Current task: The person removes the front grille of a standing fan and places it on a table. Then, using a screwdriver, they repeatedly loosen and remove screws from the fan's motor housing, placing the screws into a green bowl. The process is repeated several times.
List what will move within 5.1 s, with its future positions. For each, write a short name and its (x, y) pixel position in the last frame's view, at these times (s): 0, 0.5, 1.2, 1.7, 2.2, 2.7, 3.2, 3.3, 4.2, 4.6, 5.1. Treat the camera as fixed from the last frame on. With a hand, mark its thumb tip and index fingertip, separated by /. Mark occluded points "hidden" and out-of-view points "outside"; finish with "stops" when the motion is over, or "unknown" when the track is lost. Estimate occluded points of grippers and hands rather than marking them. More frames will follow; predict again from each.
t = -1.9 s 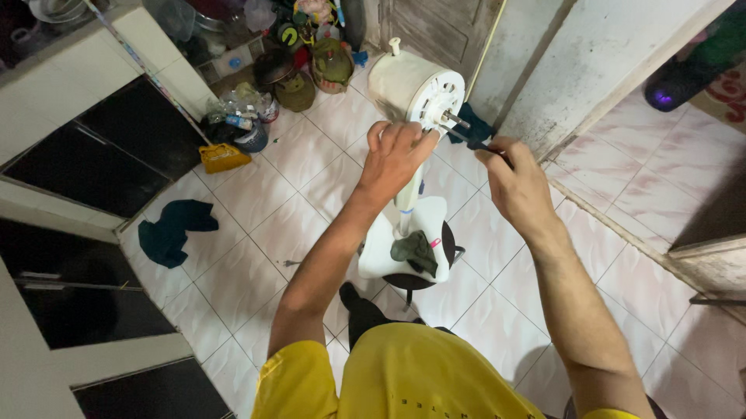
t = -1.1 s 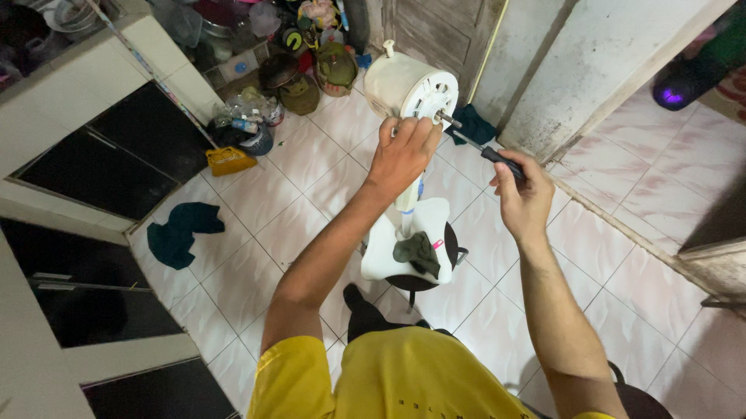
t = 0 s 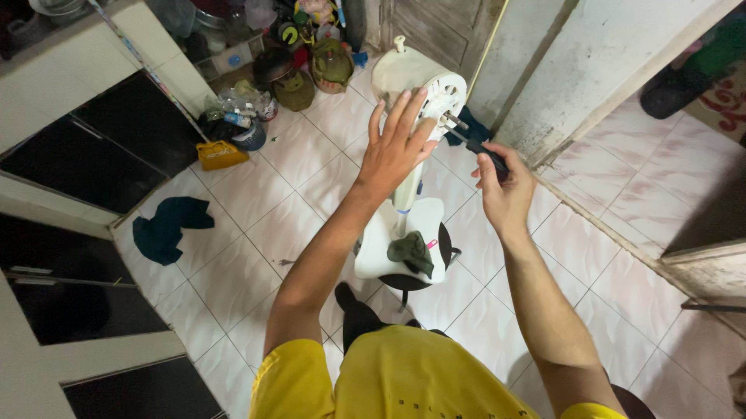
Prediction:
black-handled screwdriver: (476, 147) (471, 149) (471, 146) (469, 145) (475, 163) (482, 166) (493, 170) (495, 172) (500, 177) (520, 191) (640, 260)
small metal screw: hidden hidden hidden hidden hidden hidden hidden hidden (428, 157) (444, 165) (513, 174)
left hand: (434, 140)/(433, 119) (426, 137)/(434, 131) (436, 129)/(433, 128) (432, 129)/(425, 124) (435, 125)/(469, 101) (451, 121)/(501, 121) (451, 135)/(450, 130) (453, 131)/(453, 125) (428, 169)/(430, 160) (435, 170)/(438, 163) (500, 178)/(510, 177)
right hand: (482, 155)/(484, 147) (476, 158)/(480, 149) (476, 156)/(483, 146) (471, 158)/(478, 143) (484, 170)/(488, 165) (492, 176)/(492, 170) (503, 179)/(499, 176) (504, 179)/(501, 176) (511, 186)/(505, 183) (532, 201)/(524, 199) (644, 277)/(617, 275)

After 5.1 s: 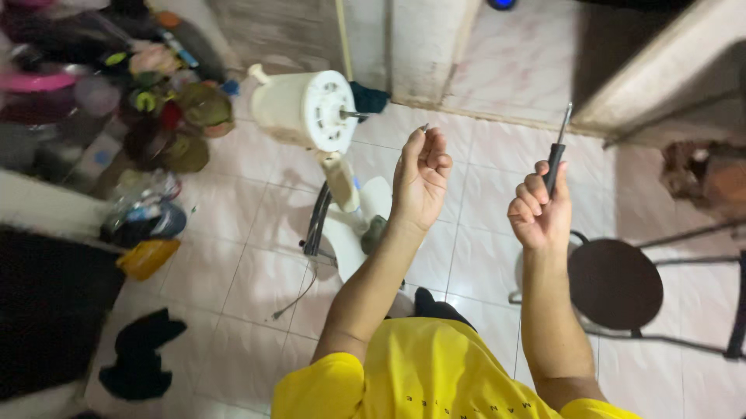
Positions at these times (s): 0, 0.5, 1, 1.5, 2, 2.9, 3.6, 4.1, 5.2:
black-handled screwdriver: (557, 151) (654, 209) outside outside outside outside (732, 52) (504, 121) (419, 124)
standing fan with cream motor housing: (303, 111) (303, 111) (303, 111) (303, 111) (303, 111) (303, 111) (303, 111) (303, 111) (306, 58)
small metal screw: (424, 127) (556, 147) (666, 150) hidden hidden hidden hidden hidden hidden
left hand: (415, 136)/(423, 131) (549, 149)/(554, 149) (665, 148)/(661, 157) outside outside outside (566, 84)/(559, 103) (397, 180)/(397, 181) (344, 120)/(304, 125)
right hand: (567, 164)/(546, 173) (654, 218)/(648, 216) outside outside outside outside (720, 68)/(714, 65) (515, 130)/(503, 133) (425, 128)/(423, 136)

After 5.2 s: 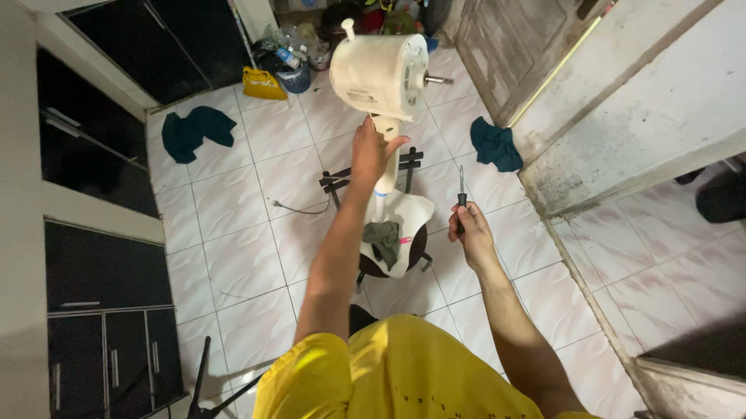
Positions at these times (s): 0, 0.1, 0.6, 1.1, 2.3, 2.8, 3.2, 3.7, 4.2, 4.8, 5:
black-handled screwdriver: (462, 199) (457, 200) (460, 199) (433, 150) (431, 135) (445, 142) (450, 140) (443, 135) (437, 130) (449, 135) (446, 138)
standing fan with cream motor housing: (379, 76) (376, 77) (369, 74) (376, 38) (395, 43) (407, 49) (411, 58) (402, 58) stops
left hand: (410, 139)/(380, 114) (413, 135)/(376, 119) (413, 143)/(393, 121) (416, 138)/(419, 116) (431, 129)/(423, 116) (425, 110)/(425, 95) (424, 111)/(419, 90) (418, 111)/(417, 93) (420, 111)/(423, 95) (422, 117)/(428, 101) (422, 118)/(429, 101)
right hand: (463, 207)/(455, 210) (459, 208)/(451, 212) (460, 208)/(451, 206) (430, 161)/(433, 159) (418, 146)/(434, 142) (442, 151)/(432, 155) (448, 148)/(451, 144) (438, 143)/(449, 135) (433, 151)/(430, 130) (454, 142)/(441, 153) (440, 143)/(446, 153)

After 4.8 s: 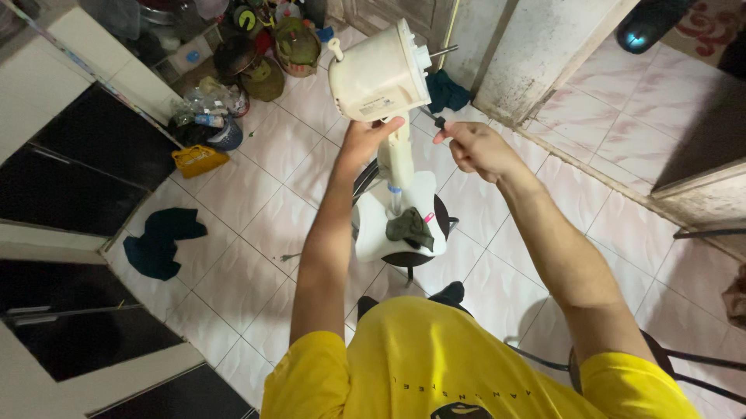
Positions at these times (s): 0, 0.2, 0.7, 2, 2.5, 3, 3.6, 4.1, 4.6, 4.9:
left hand: (400, 120)/(396, 102) (400, 121)/(396, 103) (401, 118)/(397, 100) (414, 126)/(393, 101) (401, 116)/(355, 99) (388, 123)/(346, 107) (390, 141)/(402, 147) (411, 118)/(417, 100) (400, 117)/(422, 96) (402, 117)/(424, 99)
right hand: (450, 126)/(440, 142) (436, 134)/(444, 140) (440, 128)/(441, 132) (461, 123)/(454, 130) (456, 132)/(448, 126) (445, 148)/(437, 138) (446, 134)/(445, 125) (462, 114)/(449, 138) (461, 117)/(451, 132) (455, 132)/(448, 121)

